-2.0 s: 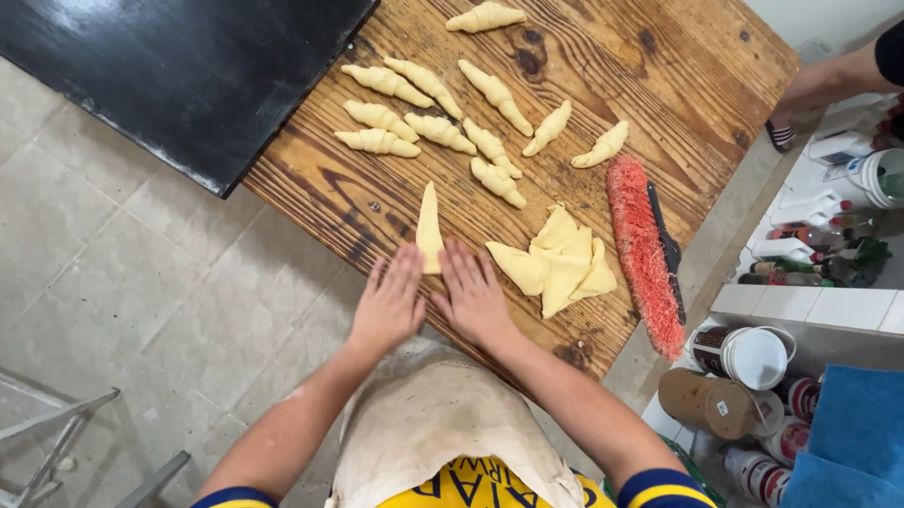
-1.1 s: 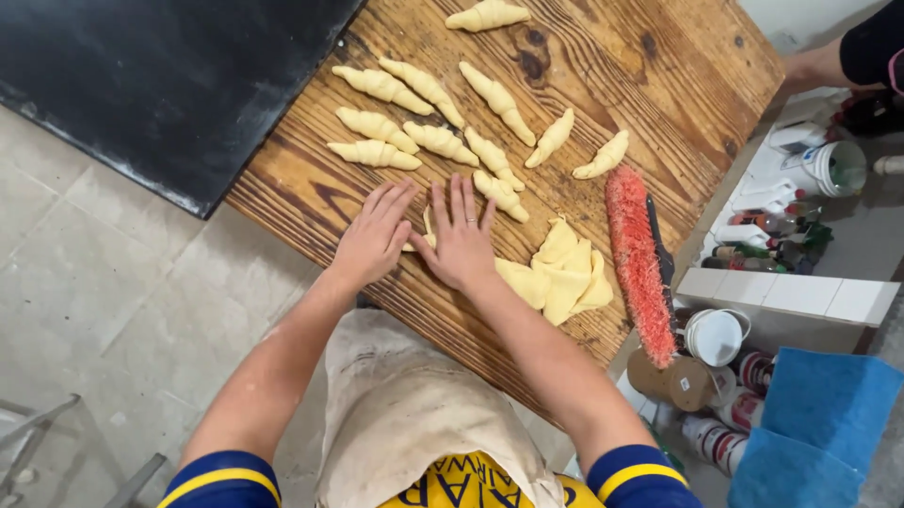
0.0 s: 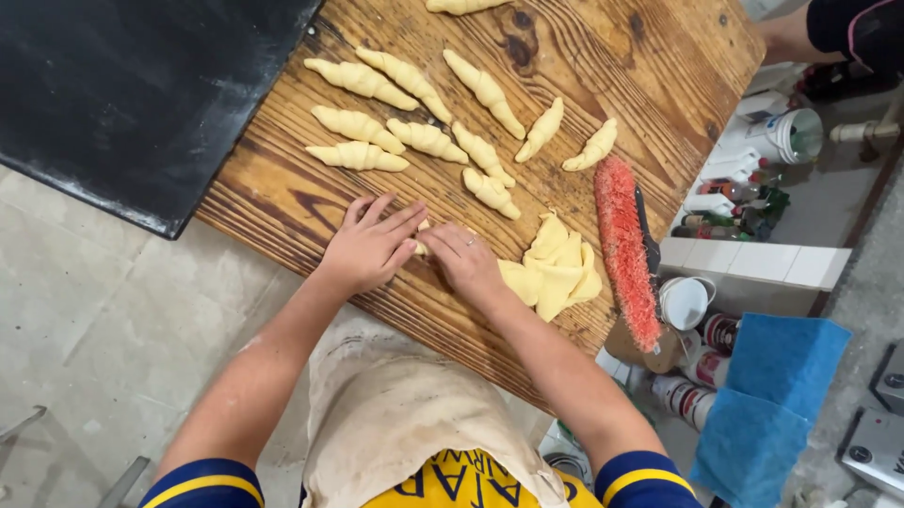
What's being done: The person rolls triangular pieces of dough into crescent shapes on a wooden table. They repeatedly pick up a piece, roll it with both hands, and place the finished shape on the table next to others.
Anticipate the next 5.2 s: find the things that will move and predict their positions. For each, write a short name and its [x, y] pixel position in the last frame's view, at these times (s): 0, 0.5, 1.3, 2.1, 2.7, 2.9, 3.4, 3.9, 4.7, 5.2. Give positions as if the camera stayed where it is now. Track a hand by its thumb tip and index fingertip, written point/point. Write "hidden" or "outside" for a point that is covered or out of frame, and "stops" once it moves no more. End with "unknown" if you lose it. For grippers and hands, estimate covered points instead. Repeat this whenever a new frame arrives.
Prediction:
dough piece: [425, 237] [416, 212] [425, 199] stops
dough piece: [521, 281] [523, 280] [525, 279] [529, 342] [533, 321] [534, 322] [586, 386] [574, 369] [584, 373] [519, 322]
left hand: [412, 244]/[425, 214] [374, 220]/[380, 176] [514, 300]/[510, 263] [518, 341]/[518, 326] [560, 353]/[545, 315] [546, 339]/[531, 306] [570, 411]/[596, 351] [557, 409]/[574, 351] [562, 388]/[579, 334] [501, 328]/[502, 317]
right hand: [424, 252]/[418, 236] [383, 181]/[397, 125] [524, 297]/[536, 270] [546, 353]/[546, 331] [563, 328]/[566, 315] [575, 332]/[575, 317] [613, 374]/[603, 354] [579, 366]/[590, 343] [603, 358]/[595, 341] [554, 300]/[542, 294]

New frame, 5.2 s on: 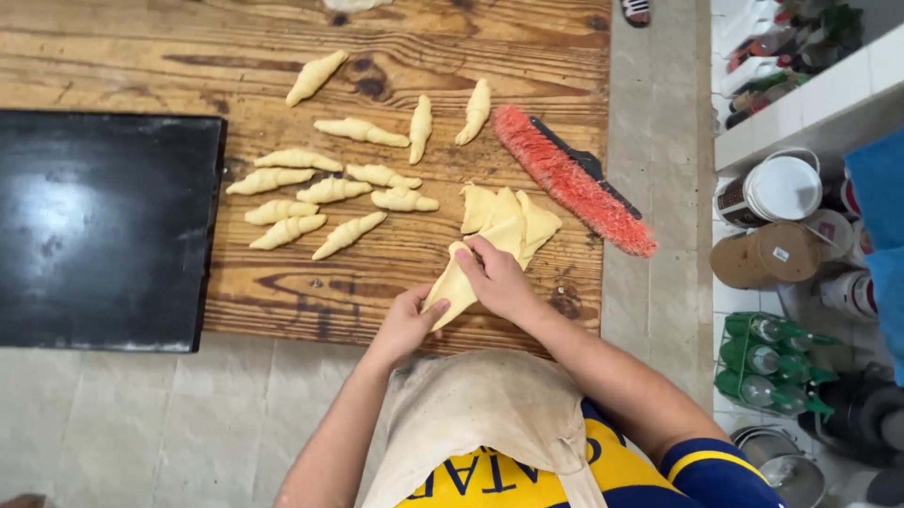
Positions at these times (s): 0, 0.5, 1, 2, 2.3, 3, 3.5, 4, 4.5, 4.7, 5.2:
dough piece: [453, 288] [392, 312] [414, 304] [433, 332] [452, 302] [448, 320] [443, 337] [469, 330] [475, 308] [457, 318] [418, 268]
left hand: [449, 301]/[452, 293] [442, 268]/[419, 232] [375, 289]/[351, 248] [452, 329]/[449, 329] [440, 343]/[447, 338] [444, 377]/[439, 308] [453, 349]/[457, 351] [463, 355]/[473, 347] [429, 351]/[444, 351] [395, 345]/[405, 340] [442, 330]/[421, 297]
right hand: [458, 252]/[458, 254] [432, 289]/[435, 281] [428, 282]/[436, 279] [418, 281]/[430, 280] [451, 246]/[459, 248] [428, 355]/[414, 329] [455, 353]/[437, 299] [458, 303]/[484, 300] [485, 257]/[506, 281] [480, 272]/[472, 284] [453, 315]/[449, 281]

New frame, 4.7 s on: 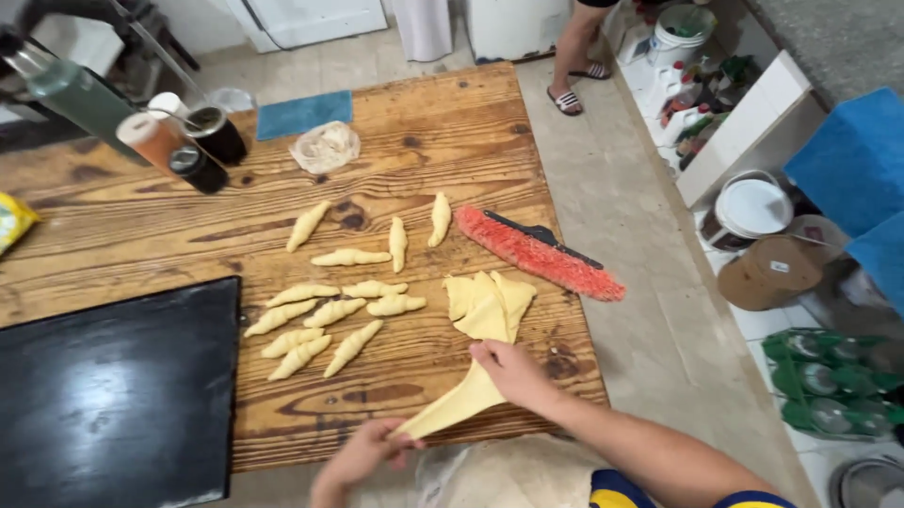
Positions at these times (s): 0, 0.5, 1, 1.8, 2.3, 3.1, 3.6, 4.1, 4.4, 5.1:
dough piece: [463, 399] [422, 362] [424, 376] [412, 361] [414, 361] [411, 372] [421, 392] [425, 374] [415, 376] [409, 311]
left hand: [414, 440]/[423, 434] [457, 417]/[431, 389] [426, 416]/[429, 404] [412, 384]/[415, 349] [403, 349]/[404, 320] [395, 356]/[398, 326] [412, 370]/[423, 340] [410, 366]/[418, 334] [401, 359]/[399, 322] [413, 336]/[404, 300]
right hand: [470, 349]/[469, 363] [463, 399]/[452, 367] [456, 394]/[454, 387] [431, 378]/[422, 370] [404, 393]/[407, 351] [399, 384]/[398, 333] [416, 419]/[413, 370] [438, 385]/[425, 370] [405, 396]/[407, 347] [503, 306]/[506, 280]

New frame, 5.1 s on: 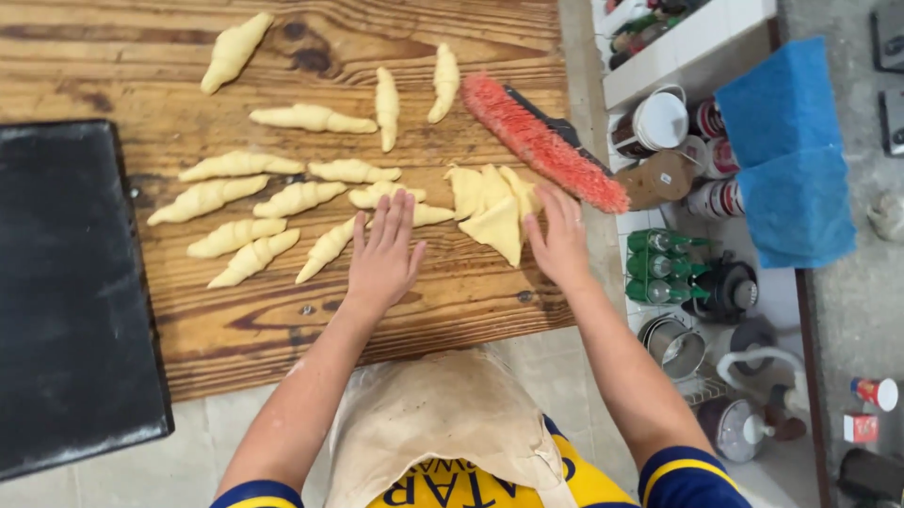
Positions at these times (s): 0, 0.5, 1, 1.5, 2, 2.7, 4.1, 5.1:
dough piece: [496, 229] [491, 228] [474, 258] [451, 302] [439, 310] [464, 300] [408, 308] [417, 305]
left hand: [423, 245]/[411, 199] [350, 315]/[334, 279] [418, 311]/[418, 285] [465, 303]/[456, 269] [453, 320]/[431, 297] [421, 334]/[423, 321] [484, 280]/[476, 232] [373, 277]/[365, 239]
right hand: [527, 218]/[536, 189] [503, 231]/[504, 199] [483, 278]/[487, 272] [464, 304]/[460, 276] [441, 295]/[442, 287] [508, 248]/[505, 259] [457, 274]/[460, 260] [441, 275]/[440, 267]

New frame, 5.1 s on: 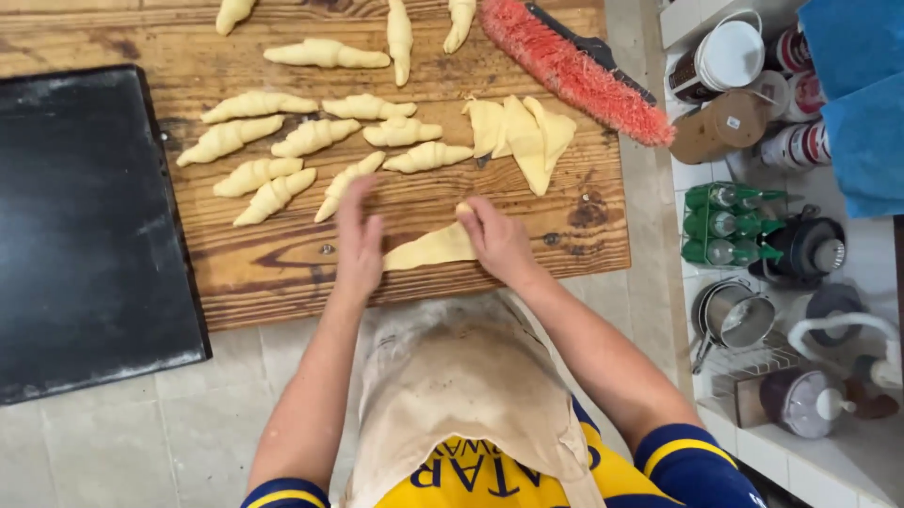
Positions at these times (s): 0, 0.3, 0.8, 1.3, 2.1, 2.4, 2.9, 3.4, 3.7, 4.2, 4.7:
dough piece: [434, 247] [458, 263] [479, 265] [477, 227] [468, 232] [457, 219] [478, 242] [456, 219] [476, 232] [461, 219] [445, 219]
left hand: [380, 211]/[371, 173] [469, 286]/[468, 279] [418, 294]/[435, 287] [478, 277]/[463, 248] [477, 317]/[484, 279] [444, 236]/[414, 203] [451, 238]/[444, 200] [445, 224]/[448, 184] [447, 226]/[454, 193] [447, 228]/[449, 187] [431, 214]/[419, 173]
right hand: [456, 213]/[456, 207] [462, 233]/[458, 215] [521, 217]/[524, 206] [520, 269]/[528, 240] [492, 305]/[483, 270] [467, 230]/[471, 175] [495, 311]/[482, 264] [462, 255]/[442, 226] [485, 291]/[470, 257] [476, 227]/[454, 209] [430, 216]/[427, 159]

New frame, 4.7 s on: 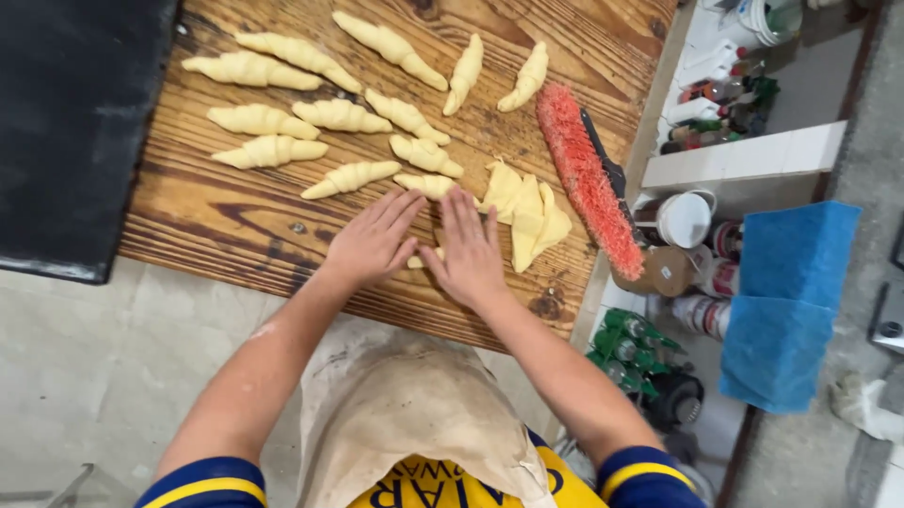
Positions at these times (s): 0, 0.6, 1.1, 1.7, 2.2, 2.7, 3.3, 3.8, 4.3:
dough piece: [431, 257] [460, 298] [469, 307] [440, 236] [448, 215] [426, 220] stops
dough piece: [528, 220] [528, 220] [528, 220] [528, 219] [528, 218] [540, 235] [532, 289] [482, 297] [507, 309]
left hand: [418, 245]/[426, 203] [426, 256]/[439, 228] [429, 287]/[448, 261] [373, 226]/[388, 203] [440, 229]/[437, 184] [472, 272]/[478, 240] [552, 328]/[536, 293] [488, 331]/[475, 303] [501, 359]/[490, 317]
right hand: [418, 247]/[442, 195] [463, 323]/[448, 309] [479, 326]/[462, 316] [486, 160]/[507, 115] [532, 226]/[552, 186] [537, 238]/[553, 208] [572, 263]/[551, 265] [496, 323]/[505, 280] [538, 303]/[531, 276]

